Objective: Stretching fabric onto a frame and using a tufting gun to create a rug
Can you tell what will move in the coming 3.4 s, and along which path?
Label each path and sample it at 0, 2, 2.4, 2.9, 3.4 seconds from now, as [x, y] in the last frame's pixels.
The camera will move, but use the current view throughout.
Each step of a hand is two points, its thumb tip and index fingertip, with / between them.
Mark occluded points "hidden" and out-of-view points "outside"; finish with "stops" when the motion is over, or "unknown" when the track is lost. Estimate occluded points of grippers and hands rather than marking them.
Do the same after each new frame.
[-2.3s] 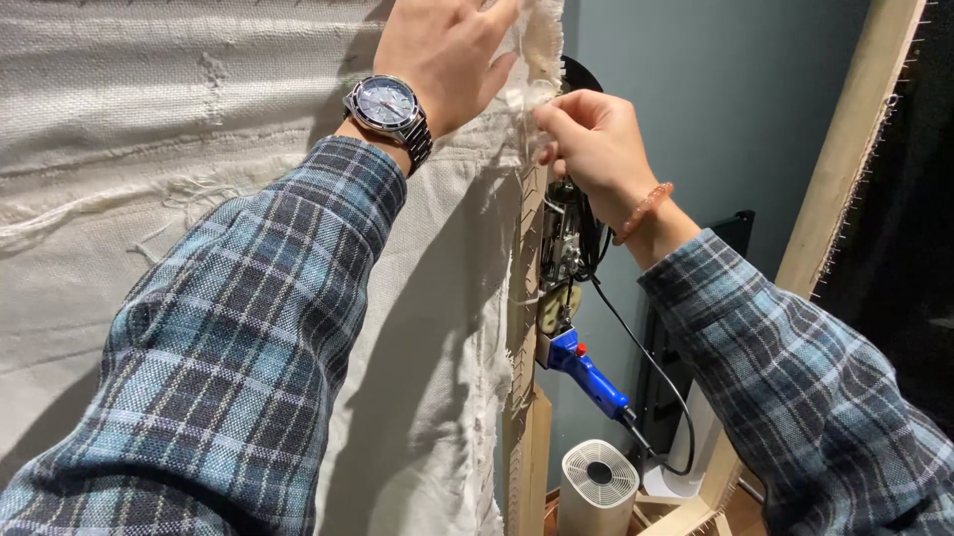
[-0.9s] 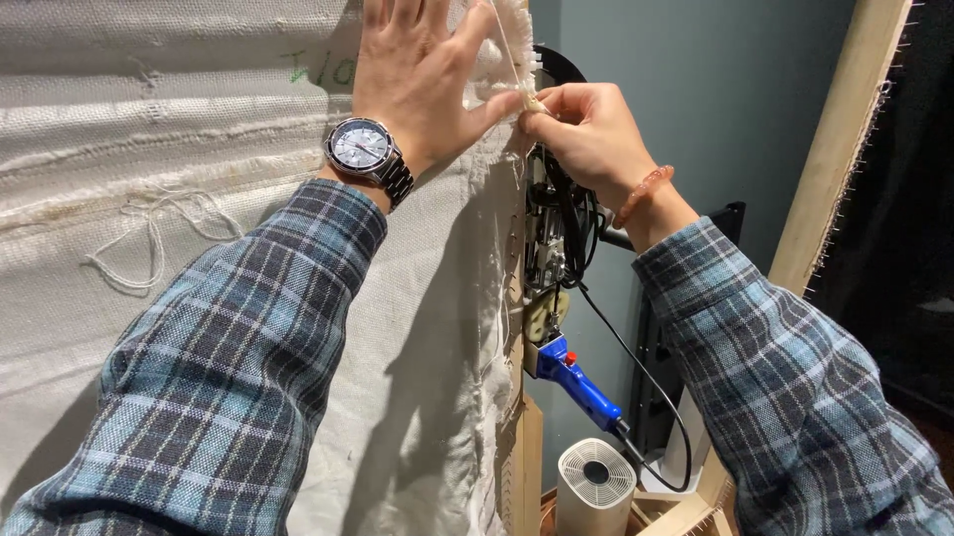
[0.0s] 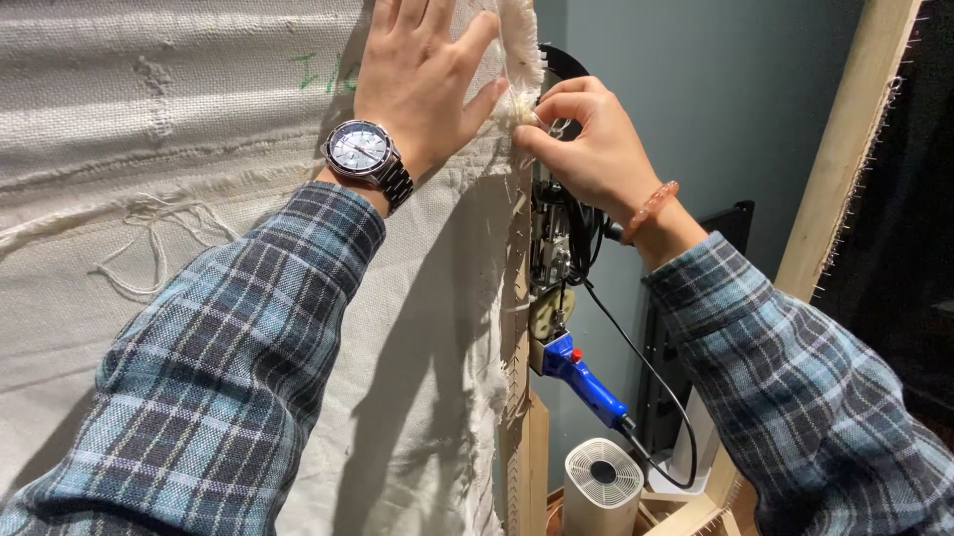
white tufting cloth: [176, 256] [176, 263] [184, 268] [185, 263] [150, 301]
left hand: [506, 77]/[483, 30] [510, 71]/[498, 0] unknown
right hand: [518, 132]/[531, 143] [512, 131]/[526, 147] [506, 134]/[515, 151] [520, 124]/[542, 146] [506, 86]/[527, 37]

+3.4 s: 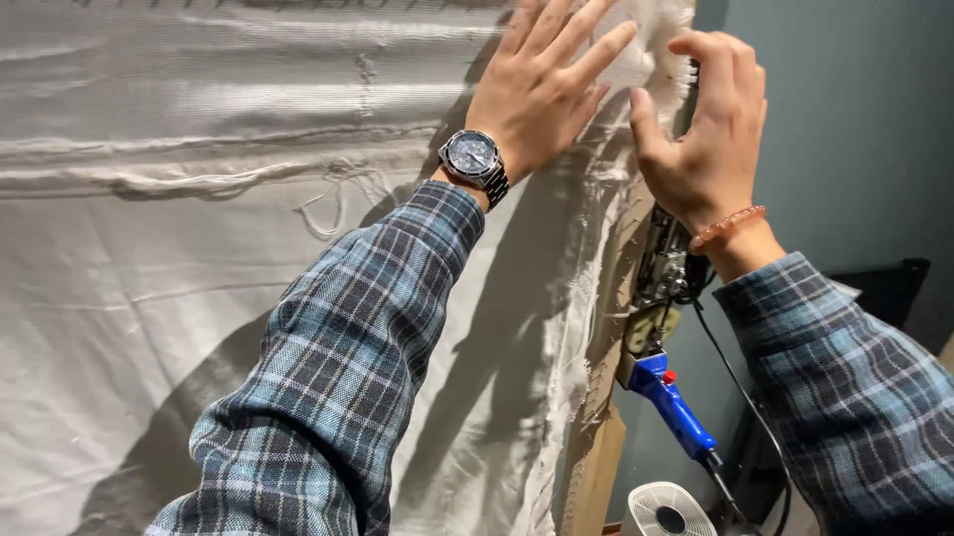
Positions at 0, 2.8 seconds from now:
white tufting cloth: [320, 238] [313, 386]
left hand: [604, 79]/[629, 22] [540, 312]/[560, 272]

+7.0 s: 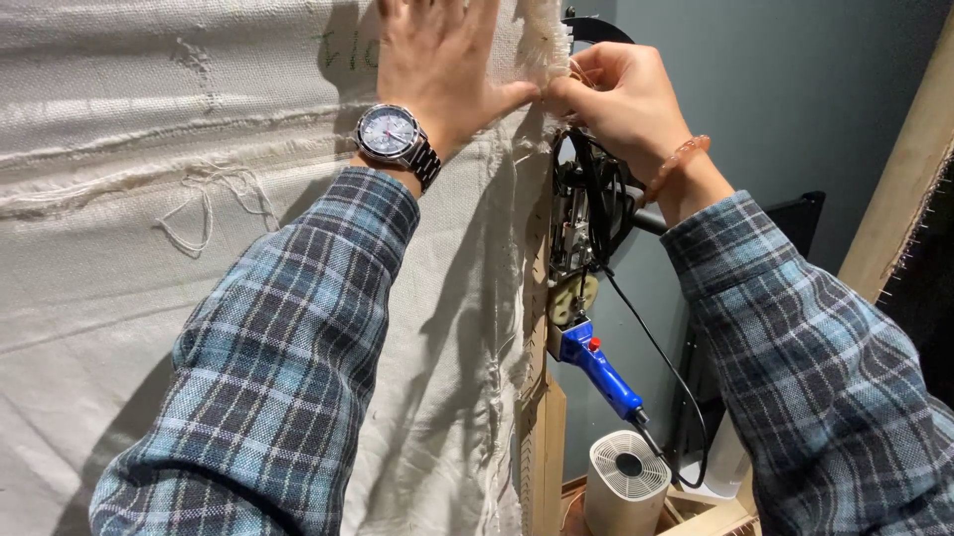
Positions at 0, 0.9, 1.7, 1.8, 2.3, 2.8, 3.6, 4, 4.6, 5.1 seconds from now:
right hand: [546, 83]/[565, 92] [553, 63]/[563, 85] [536, 156]/[539, 149] [531, 151]/[537, 152] [535, 147]/[542, 159] [529, 139]/[538, 161] [524, 143]/[530, 153] [518, 127]/[533, 146] [530, 129]/[541, 141] [539, 127]/[553, 148]

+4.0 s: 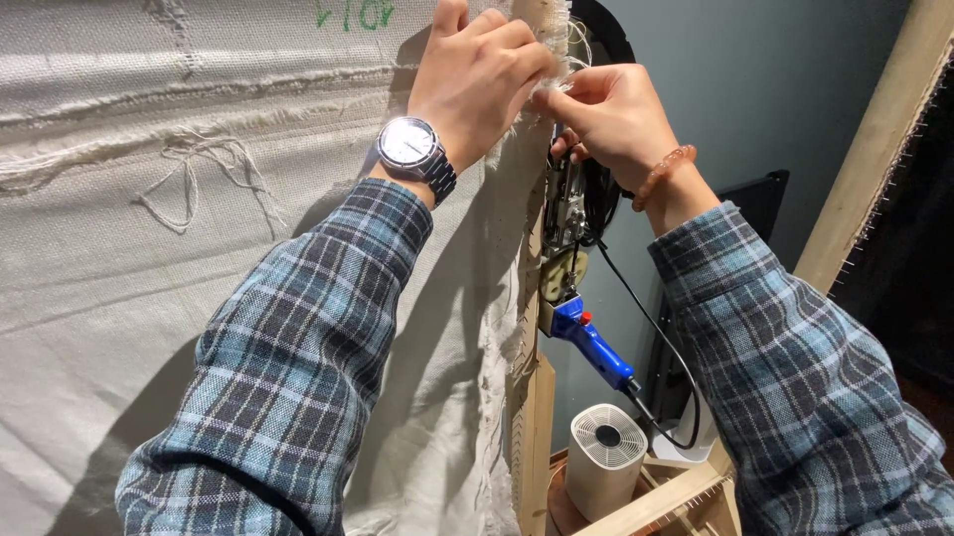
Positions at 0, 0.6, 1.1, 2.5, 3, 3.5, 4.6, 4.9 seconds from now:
white tufting cloth: [212, 220] [218, 218] [215, 223] [123, 366] [88, 364] [57, 362] [254, 242] [238, 239]
left hand: [546, 68]/[542, 77] [537, 58]/[531, 73] [548, 84]/[538, 72] [484, 136]/[481, 121] unknown
right hand: [533, 95]/[548, 115] [544, 98]/[555, 110] [552, 96]/[569, 117] unknown

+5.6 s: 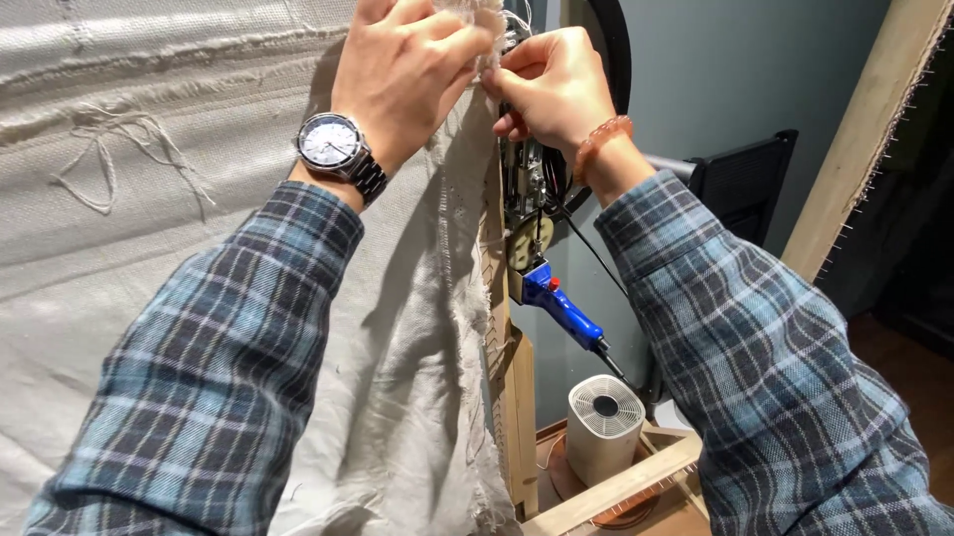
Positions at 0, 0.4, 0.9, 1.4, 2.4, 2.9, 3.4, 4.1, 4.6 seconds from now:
white tufting cloth: [171, 216] [167, 221] [154, 229] [158, 234] [165, 237] [169, 244] [176, 246] stops
left hand: [482, 70]/[476, 56] [485, 78]/[475, 84] [479, 72]/[457, 91] [481, 75]/[452, 94] [478, 109]/[458, 122] [478, 102]/[459, 119] [470, 128]/[465, 114] [483, 135]/[461, 147] [472, 156]/[465, 134]
right hand: [478, 76]/[486, 87] [468, 104]/[482, 94] [463, 115]/[479, 122] [482, 111]/[474, 130] [449, 138]/[473, 147] [476, 134]/[474, 142] [469, 130]/[480, 147] [479, 159]/[476, 169] [473, 154]/[481, 171]

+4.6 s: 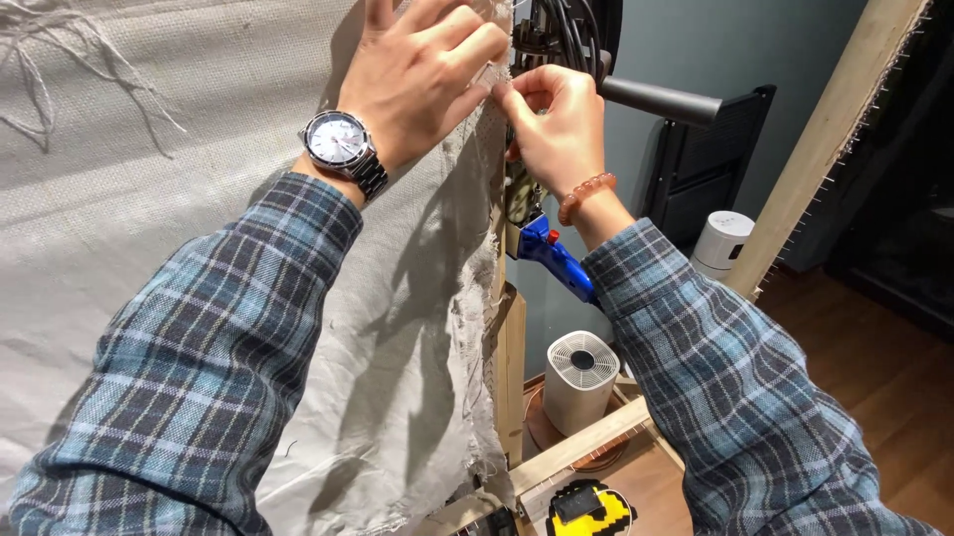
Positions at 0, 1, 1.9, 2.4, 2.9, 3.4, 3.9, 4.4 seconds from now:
white tufting cloth: [161, 186] [169, 192] [179, 199] [183, 198] [184, 204] stops
left hand: [491, 85]/[488, 57] [492, 87]/[473, 100] [488, 122]/[476, 126] [489, 140]/[482, 120] [486, 149]/[469, 158] [490, 148]/[468, 158] [485, 156]/[473, 154] [485, 162]/[471, 172]
right hand: [493, 83]/[500, 102] [494, 113]/[495, 131] [490, 148]/[490, 156] [490, 140]/[491, 161] [477, 169]/[486, 181] [482, 171]/[484, 177] [486, 164]/[486, 181] [475, 182]/[509, 206]

